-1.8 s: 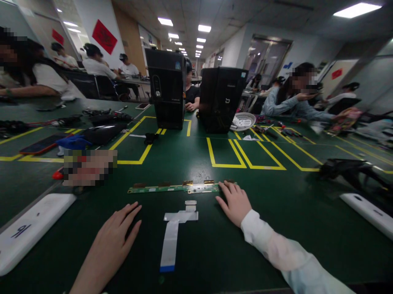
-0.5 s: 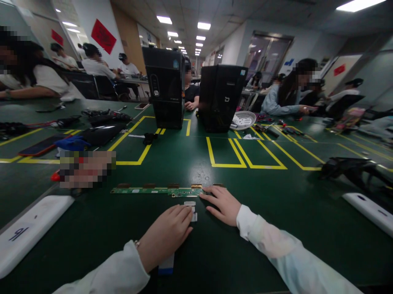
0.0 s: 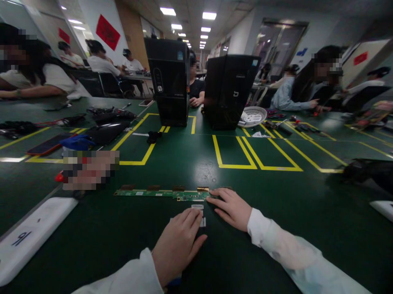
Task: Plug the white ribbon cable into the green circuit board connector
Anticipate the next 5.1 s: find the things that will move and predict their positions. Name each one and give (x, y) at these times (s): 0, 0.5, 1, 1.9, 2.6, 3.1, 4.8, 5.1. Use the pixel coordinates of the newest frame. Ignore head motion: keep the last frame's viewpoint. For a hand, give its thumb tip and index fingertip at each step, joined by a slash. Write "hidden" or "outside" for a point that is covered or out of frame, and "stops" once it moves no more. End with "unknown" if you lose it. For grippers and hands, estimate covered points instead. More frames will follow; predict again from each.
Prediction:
long green circuit board: (174, 194) (174, 193) (174, 193) (175, 198) (175, 206) (175, 206) hidden (318, 182)
white ribbon cable with blue tip: (179, 233) (181, 230) (180, 229) (181, 227) (180, 229) (180, 229) hidden (301, 190)
left hand: (204, 236)/(205, 215) (206, 238)/(205, 213) (206, 235)/(207, 212) (188, 203)/(192, 198) (130, 239)/(132, 224) (139, 231)/(139, 214) stops
right hand: (216, 209)/(207, 199) (215, 211)/(206, 199) (215, 213)/(205, 200) (214, 212)/(206, 200) (215, 212)/(206, 199) (206, 222)/(195, 207) unknown

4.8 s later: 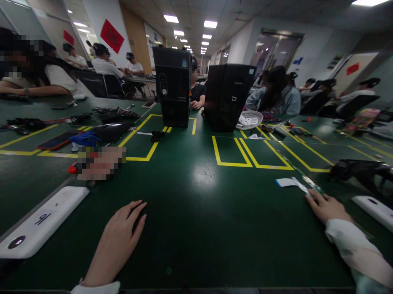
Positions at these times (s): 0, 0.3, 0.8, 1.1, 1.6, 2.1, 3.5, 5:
long green circuit board: hidden (305, 177) (307, 178) (307, 178) (307, 178) (307, 178) (281, 198) (182, 185)
white ribbon cable with blue tip: hidden (293, 187) (268, 181) (221, 180) (172, 226) stops

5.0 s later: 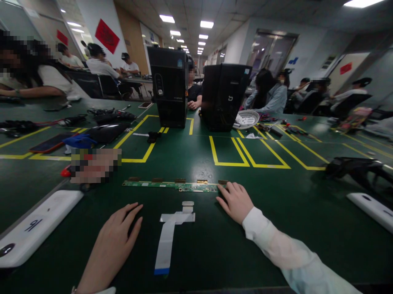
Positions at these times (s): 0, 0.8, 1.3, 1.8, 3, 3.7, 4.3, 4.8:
white ribbon cable with blue tip: (168, 229) (168, 229) (173, 225) (184, 218) stops
left hand: (141, 220)/(140, 206) (149, 224)/(152, 207) (192, 228)/(200, 209) (203, 224)/(205, 203) (204, 221)/(203, 201) stops
right hand: (217, 197)/(218, 186) (211, 200)/(204, 192) stops

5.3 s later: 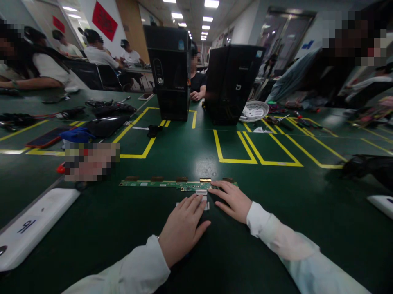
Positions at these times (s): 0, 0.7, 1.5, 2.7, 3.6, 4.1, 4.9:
long green circuit board: (179, 185) (179, 184) (178, 185) (179, 188) (178, 188) (178, 191) (239, 196)
white ribbon cable with blue tip: (184, 216) (184, 216) (184, 216) (185, 216) (184, 216) (184, 215) (247, 227)
left hand: (208, 222)/(207, 201) (211, 225)/(207, 200) (214, 222)/(207, 199) (213, 216)/(207, 196) (139, 233)/(141, 211) (148, 221)/(148, 202) (141, 218)/(134, 203)
right hand: (216, 202)/(208, 191) (216, 202)/(208, 191) (217, 202)/(208, 191) (216, 202)/(208, 191) (217, 202)/(208, 190) (204, 218)/(195, 199) (266, 238)/(257, 214)

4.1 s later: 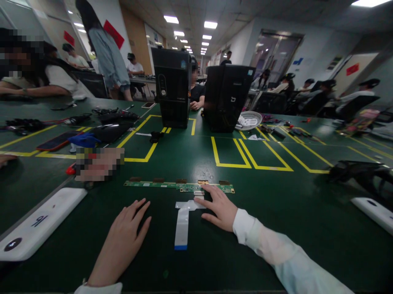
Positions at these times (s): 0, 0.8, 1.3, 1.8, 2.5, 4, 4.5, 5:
long green circuit board: (179, 186) (233, 196) (305, 206) (305, 192) (304, 176) stops
white ribbon cable with blue tip: (183, 215) (241, 227) (296, 226) (293, 206) (290, 183) (167, 233) stops
left hand: (149, 219)/(149, 202) (143, 216)/(136, 203) stops
right hand: (201, 217)/(194, 199) (259, 236)/(250, 215) (322, 249)/(315, 228) unknown

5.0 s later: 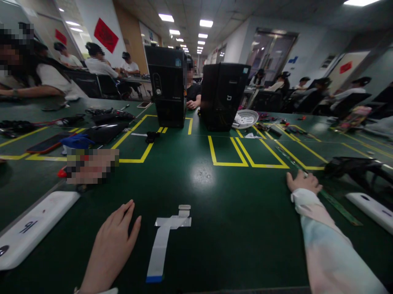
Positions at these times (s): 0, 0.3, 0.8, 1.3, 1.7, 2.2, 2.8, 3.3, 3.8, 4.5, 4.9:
long green circuit board: (302, 173) (302, 174) (282, 188) (267, 200) (267, 200) (225, 193) (175, 191) (171, 190) (174, 190) (175, 192) (175, 188)
white ribbon cable with blue tip: (163, 234) (163, 234) (163, 234) (163, 234) (163, 234) (163, 234) (163, 234) (163, 234) (163, 234) (168, 230) (180, 222)
left hand: (140, 219)/(132, 204) (139, 219)/(132, 204) (140, 219)/(133, 204) (140, 218)/(133, 204) (140, 218)/(133, 204) (140, 218)/(134, 204) (140, 218)/(133, 203) (140, 218)/(134, 204) (141, 218)/(136, 203) (189, 243)/(197, 217) (202, 225)/(205, 209)
right hand: (288, 171)/(297, 171) (291, 174)/(303, 177) (285, 200)/(288, 190) (309, 223)/(311, 203) (307, 222)/(299, 206) (257, 205)/(251, 191) (202, 204)/(205, 189) (212, 192)/(211, 184) (209, 205)/(201, 196) stops

